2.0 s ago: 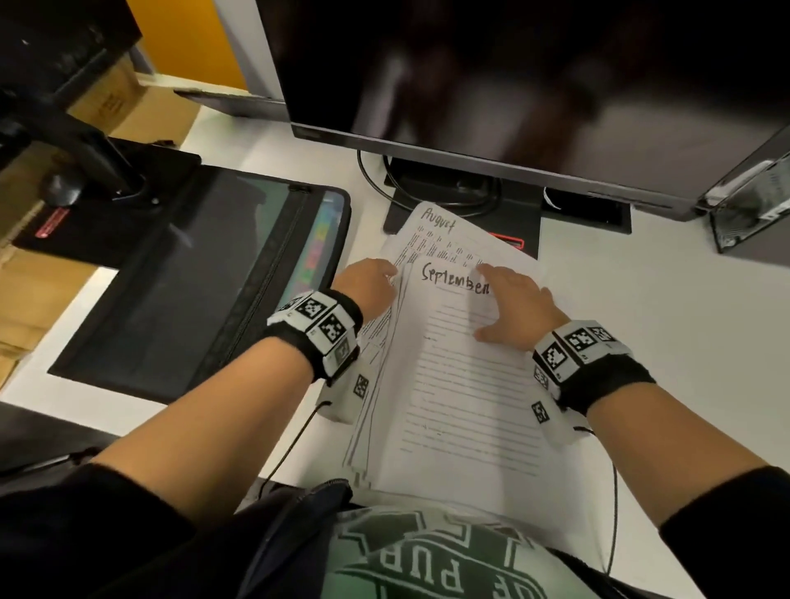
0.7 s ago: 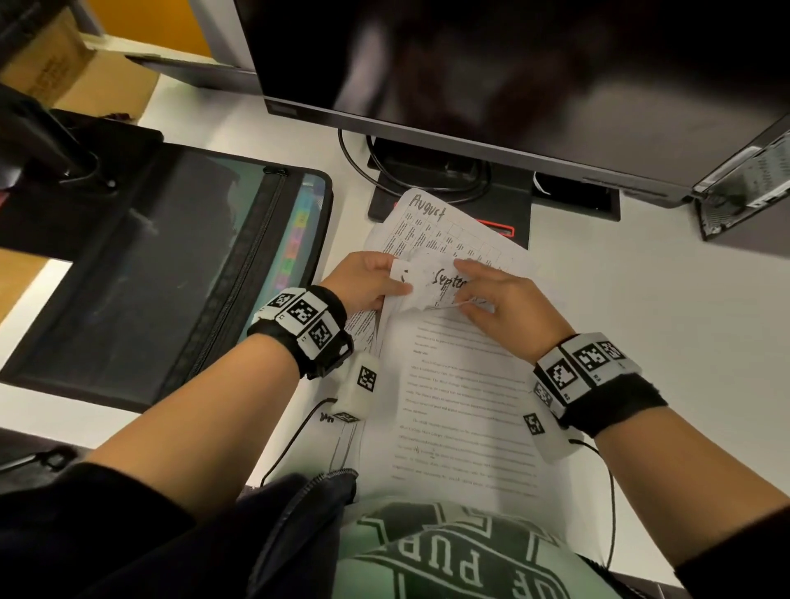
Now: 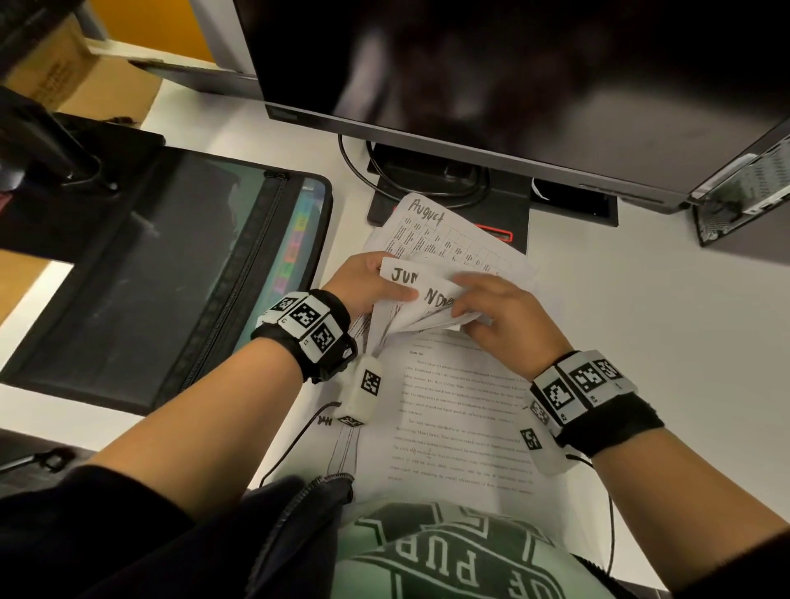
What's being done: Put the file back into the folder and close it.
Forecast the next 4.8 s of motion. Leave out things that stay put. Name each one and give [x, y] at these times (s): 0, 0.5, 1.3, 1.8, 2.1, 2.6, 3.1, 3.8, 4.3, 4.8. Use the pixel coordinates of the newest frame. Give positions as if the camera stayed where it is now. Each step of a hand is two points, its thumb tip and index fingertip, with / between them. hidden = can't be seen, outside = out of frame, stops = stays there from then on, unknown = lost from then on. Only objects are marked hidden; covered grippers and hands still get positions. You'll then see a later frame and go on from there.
stack of month-labelled papers: [448, 373] [448, 373] [451, 373] [444, 371] [444, 371] [445, 373] [442, 370] [440, 367] [448, 365] [442, 337]
June sheet with black Admin label: [405, 275] hidden hidden [427, 286] [434, 284] [430, 281] [426, 278] [432, 280] [444, 228] [448, 294]
left hand: [413, 301]/[411, 278] [409, 310]/[422, 295] [422, 239]/[429, 258] [400, 299]/[402, 231] [428, 299]/[434, 293] [421, 288]/[408, 292] [424, 304]/[427, 299] [409, 292]/[431, 295] [427, 317]/[421, 282] unknown
right hand: [464, 329]/[455, 319] [472, 345]/[458, 328] [491, 327]/[469, 315] [492, 314]/[484, 311] [486, 317]/[476, 313] [484, 325]/[477, 317] [473, 323]/[465, 311] [469, 279]/[462, 250] [491, 198]/[482, 193] unknown

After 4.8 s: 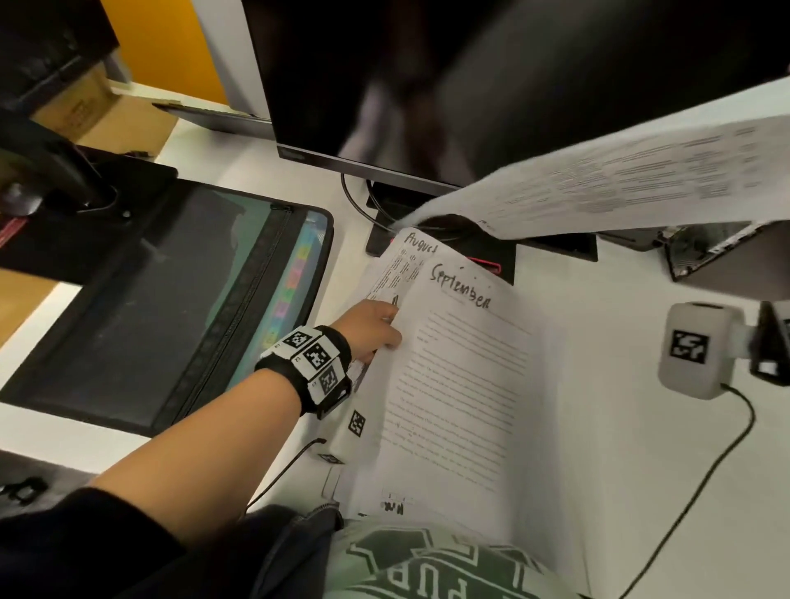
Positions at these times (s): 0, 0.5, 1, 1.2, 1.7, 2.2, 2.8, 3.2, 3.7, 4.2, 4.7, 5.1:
stack of month-labelled papers: [433, 360] [427, 335] [421, 310] [419, 304] [424, 309] [427, 315] [434, 322] [428, 341] [424, 338] [354, 397] [412, 447] [412, 447]
June sheet with black Admin label: [441, 320] [445, 375] [448, 428] [448, 428] [448, 428] [453, 433] [451, 434] [449, 432] [449, 426] [435, 417] [421, 388] [360, 280]
June sheet with blue Task List label: hidden hidden hidden hidden hidden hidden hidden [445, 309] [447, 303] [392, 261] [320, 180] [305, 132]

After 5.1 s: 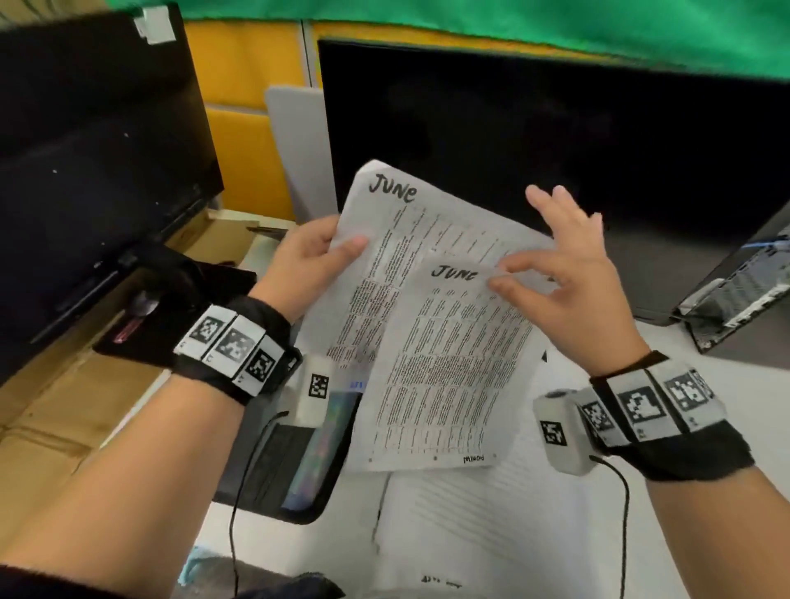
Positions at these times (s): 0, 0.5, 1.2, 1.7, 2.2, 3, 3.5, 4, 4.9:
black expanding file folder: [278, 432] [278, 432] [278, 432] [278, 432] [278, 432] [278, 432] [278, 432] [238, 416] [245, 419]
June sheet with black Admin label: [444, 364] [389, 353] [397, 403] [439, 412] [537, 368] [544, 371] [546, 405] [481, 393] [472, 406]
June sheet with blue Task List label: [389, 259] [342, 243] hidden hidden hidden hidden hidden hidden hidden
December printed sheet: hidden [211, 350] [211, 350] [211, 350] [327, 345] [342, 432] [398, 517] [379, 546] [379, 546]
left hand: [361, 238]/[375, 229] [359, 307]/[363, 285] [345, 384]/[354, 349] [382, 420]/[388, 408] [343, 403]/[349, 368] [395, 477]/[438, 470] [388, 459]/[385, 458] [348, 398]/[329, 391] [295, 419]/[335, 421]
right hand: [489, 279]/[492, 278] [440, 230]/[466, 206] [453, 425]/[454, 402] [481, 437]/[487, 421] [560, 411]/[570, 400] [570, 415]/[578, 402] [574, 447]/[583, 431] [510, 431]/[521, 419] [502, 443]/[508, 429]

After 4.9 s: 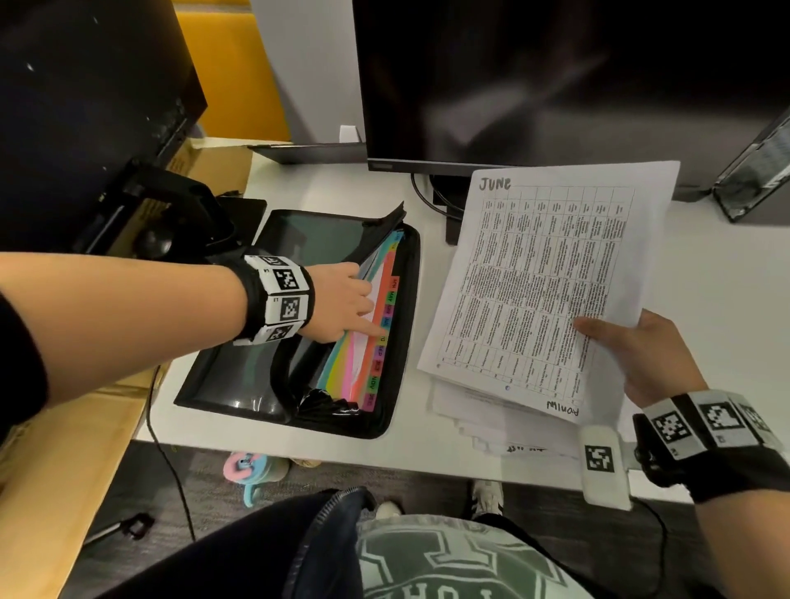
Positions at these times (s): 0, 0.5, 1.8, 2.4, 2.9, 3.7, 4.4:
black expanding file folder: [306, 336] [306, 339] [294, 321] [287, 331] [293, 322] [294, 319] [319, 289]
June sheet with black Admin label: [543, 287] [554, 285] [464, 310] [439, 293] [387, 300] [360, 317] hidden
left hand: [356, 330]/[394, 328] [358, 334]/[379, 335] [334, 271]/[335, 296] [341, 289]/[322, 314] [357, 264]/[359, 257] [351, 275]/[335, 281] [411, 320]/[396, 323]
right hand: [575, 317]/[581, 303] [584, 317]/[592, 303] [501, 338]/[500, 326] [479, 308]/[484, 296] [389, 320]/[394, 304] [350, 304]/[356, 304] [534, 297]/[545, 264]

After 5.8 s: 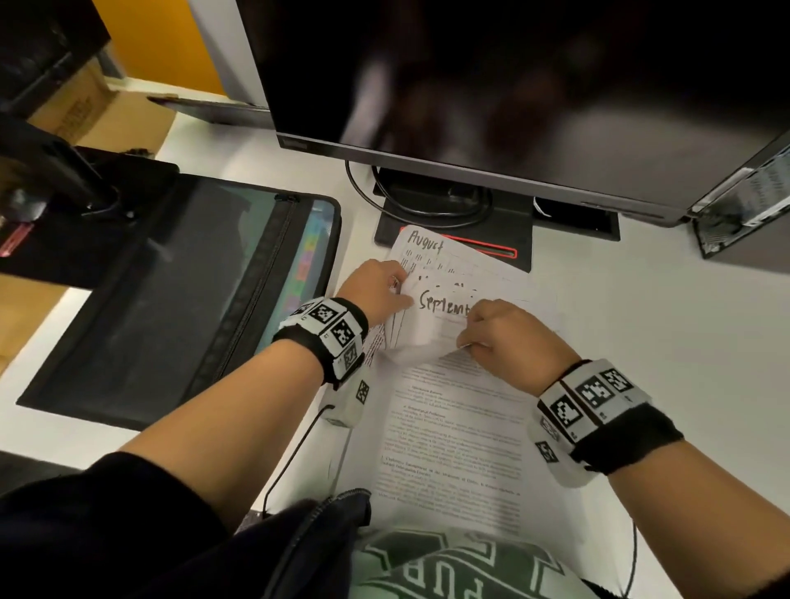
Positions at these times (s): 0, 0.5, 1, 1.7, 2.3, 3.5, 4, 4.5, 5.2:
stack of month-labelled papers: [447, 389] [449, 378] [449, 377] [447, 377] [451, 375] [452, 381] [446, 372] [449, 381] [452, 381]
December printed sheet: [451, 432] [453, 420] [451, 419] [452, 416] [456, 418] [457, 429] [450, 415] [454, 426] [459, 430]
left hand: [410, 294]/[405, 281] [412, 276]/[406, 264] [400, 286]/[411, 244] [423, 293]/[432, 272] [426, 286]/[425, 264] [431, 300]/[426, 277] [428, 288]/[436, 258] [407, 307]/[413, 266] [419, 300]/[424, 285]
right hand: [467, 343]/[452, 342] [464, 335]/[453, 323] [464, 340]/[456, 319] [461, 327]/[446, 274] [473, 335]/[455, 317] [493, 355]/[468, 347] [470, 329]/[460, 322] [472, 337]/[461, 324] [478, 338]/[473, 331]

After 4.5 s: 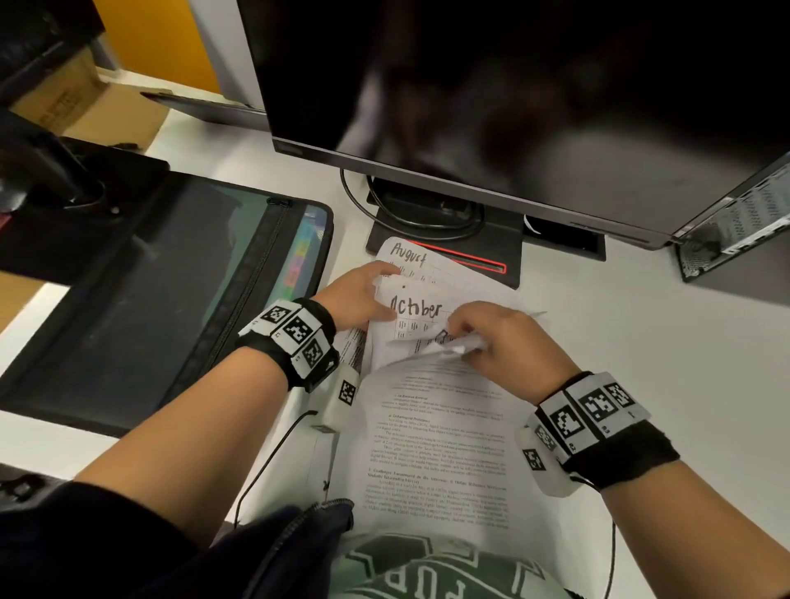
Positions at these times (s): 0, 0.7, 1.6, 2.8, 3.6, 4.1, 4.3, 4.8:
stack of month-labelled papers: [434, 395] [438, 395] [439, 396] [437, 393] [356, 517] stops
December printed sheet: [438, 442] [442, 445] [442, 443] [440, 435] [359, 499] stops
July sheets with red Task List label: hidden [396, 291] [419, 303] [421, 269] [240, 202] [315, 302] [360, 347] [431, 359]
left hand: [395, 318]/[404, 277] [408, 312]/[414, 296] [411, 317]/[414, 293] [377, 292]/[367, 282] [136, 135]/[152, 140] [225, 249]/[243, 231] [266, 284]/[270, 272] [274, 360]/[272, 360]
right hand: [460, 351]/[449, 338] [465, 352]/[460, 345] [466, 352]/[462, 344] [457, 323]/[433, 302] [419, 278]/[436, 236] [375, 303]/[371, 276] [394, 351]/[400, 325] [465, 374]/[475, 359]

